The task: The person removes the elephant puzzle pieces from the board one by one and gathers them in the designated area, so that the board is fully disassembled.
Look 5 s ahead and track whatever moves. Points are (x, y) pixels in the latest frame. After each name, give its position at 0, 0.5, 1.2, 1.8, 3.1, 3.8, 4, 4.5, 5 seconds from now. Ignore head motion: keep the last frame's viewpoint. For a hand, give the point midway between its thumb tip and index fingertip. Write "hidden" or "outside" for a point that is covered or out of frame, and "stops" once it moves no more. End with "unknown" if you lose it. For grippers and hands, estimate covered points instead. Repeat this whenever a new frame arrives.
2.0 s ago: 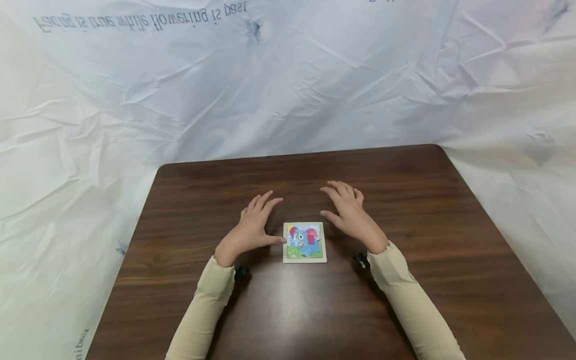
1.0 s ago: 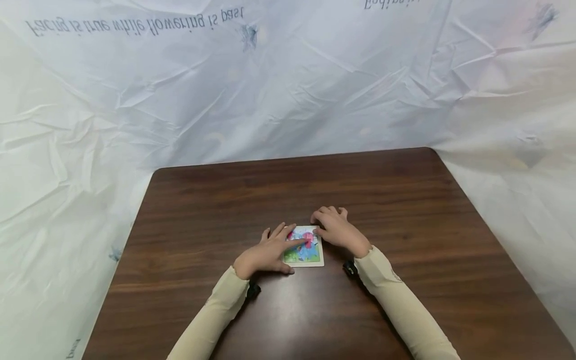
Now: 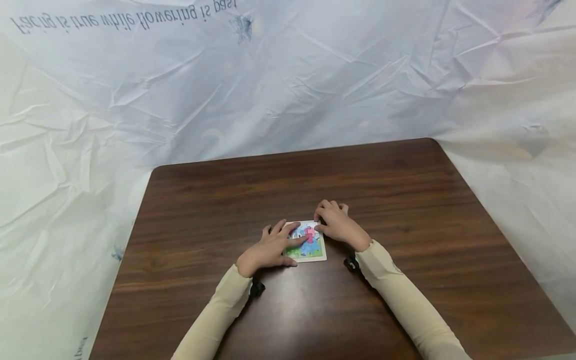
white and pink corner puzzle piece: (314, 228) (315, 227) (316, 221) (333, 213) (367, 218) stops
right hand: (317, 227) (317, 225) (322, 221) (341, 212) (376, 215) (376, 217) (375, 217) (376, 216) (365, 207)

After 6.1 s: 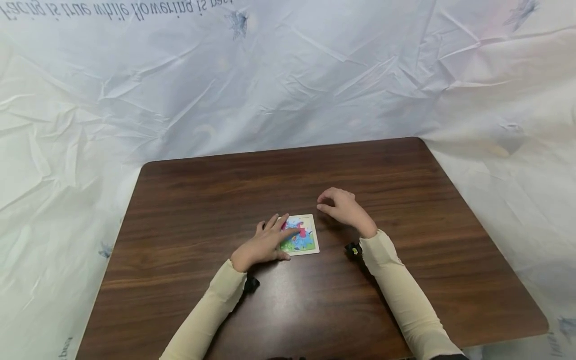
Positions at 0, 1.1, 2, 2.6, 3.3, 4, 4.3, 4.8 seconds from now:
white and blue edge puzzle piece: (295, 222) (295, 222) (296, 222) (296, 223) (302, 212) (325, 203) (332, 207) (340, 212)
right hand: (321, 206) (301, 221) (302, 227) (302, 226) (313, 213) (336, 204) (342, 207) (353, 213)

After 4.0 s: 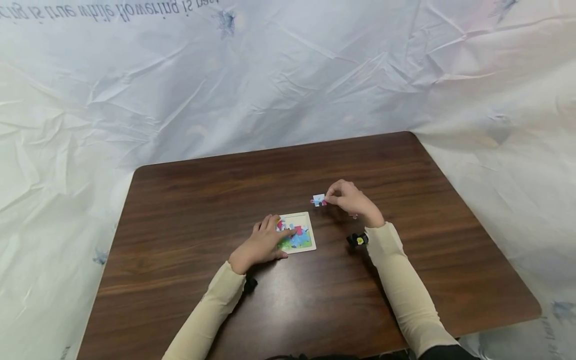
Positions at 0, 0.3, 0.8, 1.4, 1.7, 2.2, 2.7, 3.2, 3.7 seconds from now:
white and blue edge puzzle piece: (319, 200) (327, 203) (334, 208) stops
right hand: (330, 201) (336, 203) (347, 209) (348, 211) (347, 210) (349, 210) (334, 204) (306, 209) (289, 224)

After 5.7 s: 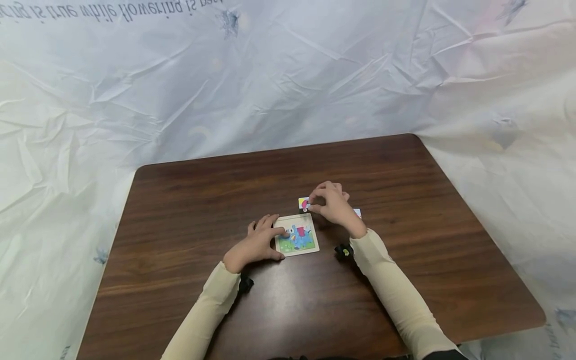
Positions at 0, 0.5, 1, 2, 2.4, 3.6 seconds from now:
yellow and pink corner puzzle piece: (304, 203) (317, 200) (320, 209) (317, 210) (317, 211) hidden
right hand: (311, 207) (325, 204) (328, 213) (321, 214) (311, 222) unknown

